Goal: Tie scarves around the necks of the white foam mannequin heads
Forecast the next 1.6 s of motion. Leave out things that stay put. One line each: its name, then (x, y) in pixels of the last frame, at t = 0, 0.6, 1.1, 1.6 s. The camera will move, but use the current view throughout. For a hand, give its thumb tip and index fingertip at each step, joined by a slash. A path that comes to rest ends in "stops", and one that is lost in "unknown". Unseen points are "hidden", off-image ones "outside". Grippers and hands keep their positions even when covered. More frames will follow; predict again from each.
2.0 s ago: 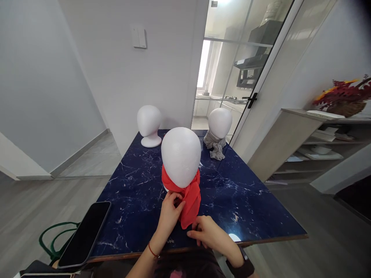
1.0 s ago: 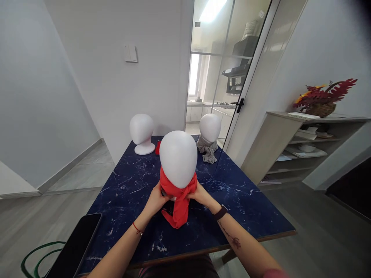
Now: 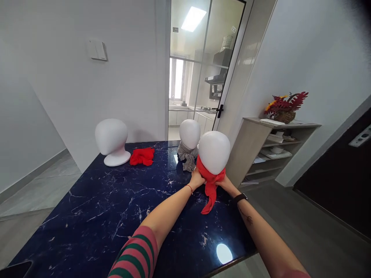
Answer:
right hand: (211, 181)/(214, 166) (208, 190)/(219, 180) (215, 197)/(211, 187) (162, 208)/(159, 202)

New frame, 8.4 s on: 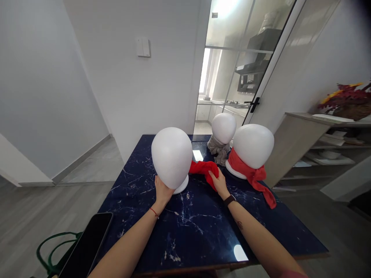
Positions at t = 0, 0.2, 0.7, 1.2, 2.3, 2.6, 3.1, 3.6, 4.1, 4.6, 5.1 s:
bright red scarf: (206, 170) (206, 175) (212, 175) (213, 176) (213, 189) (207, 205) (205, 201) (190, 155) (182, 123) (200, 152) (194, 180)
left hand: (178, 182)/(168, 172) (179, 182)/(168, 170) (180, 182)/(169, 170) (180, 201)/(177, 196) (179, 198)/(182, 200) (194, 209)/(198, 210) (168, 200)/(171, 202) (111, 174)/(118, 175) (139, 134)/(140, 128) (152, 163)/(153, 159) (163, 190)/(165, 184)
right hand: (210, 171)/(210, 165) (217, 169)/(214, 166) (228, 168)/(226, 173) (229, 170)/(222, 174) (240, 167)/(237, 164) (209, 200)/(204, 184) (208, 206)/(209, 203) (252, 147)/(248, 157) (211, 114)/(211, 111) (209, 148)/(207, 144) (200, 184)/(197, 184)

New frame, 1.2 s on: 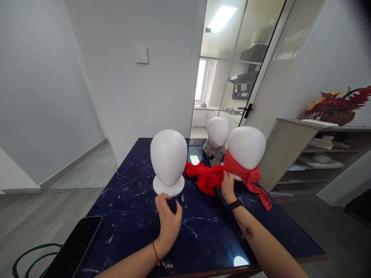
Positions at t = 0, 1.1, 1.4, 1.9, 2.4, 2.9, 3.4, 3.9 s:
bright red scarf: (208, 177) (207, 190) (201, 205) (199, 201) (183, 153) (177, 124) (195, 153) (189, 181)
left hand: (174, 203)/(170, 197) (172, 199)/(176, 201) (187, 209)/(191, 211) (161, 200)/(164, 203) (101, 168)/(108, 169) (133, 133)/(134, 127) (146, 164)/(147, 159) (157, 191)/(159, 185)
right hand: (223, 170)/(217, 175) (234, 167)/(232, 164) (203, 199)/(198, 184) (202, 207)/(203, 204) (243, 146)/(240, 156) (205, 116)/(205, 113) (204, 149)/(201, 145) (194, 185)/(192, 185)

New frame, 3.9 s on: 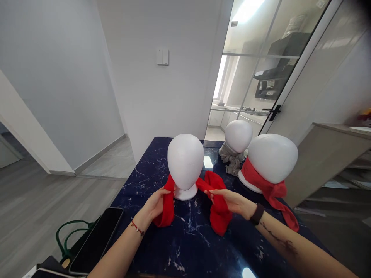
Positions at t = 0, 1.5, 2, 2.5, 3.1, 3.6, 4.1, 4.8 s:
bright red scarf: (204, 187) (194, 196) (200, 211) (223, 192) (179, 148) (207, 168) (198, 185) (200, 197)
left hand: (172, 193)/(174, 187) (193, 229)/(208, 232) (176, 204)/(178, 202) (165, 198)/(165, 196) (164, 187)/(165, 183) (166, 173)/(166, 171) (173, 181)/(167, 173) (177, 185)/(172, 177)

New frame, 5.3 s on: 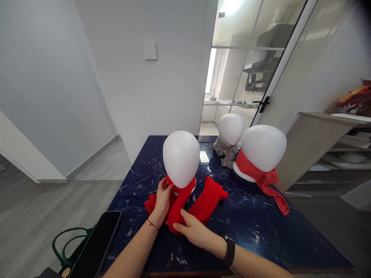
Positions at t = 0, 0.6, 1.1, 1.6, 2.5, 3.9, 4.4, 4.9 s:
bright red scarf: (181, 199) (182, 196) (189, 210) (185, 167) (177, 189) (178, 212) (178, 204) (179, 206)
right hand: (172, 225)/(170, 217) (180, 207)/(177, 204) (225, 241)/(226, 238) (250, 138)/(243, 149) (230, 150)/(232, 150) unknown

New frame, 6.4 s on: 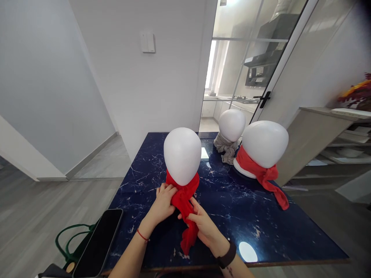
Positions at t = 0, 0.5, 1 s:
left hand: (172, 203)/(180, 196) (175, 194)/(169, 189) (178, 195)/(175, 198)
right hand: (186, 218)/(183, 194) (187, 213)/(184, 194) (190, 206)/(186, 192)

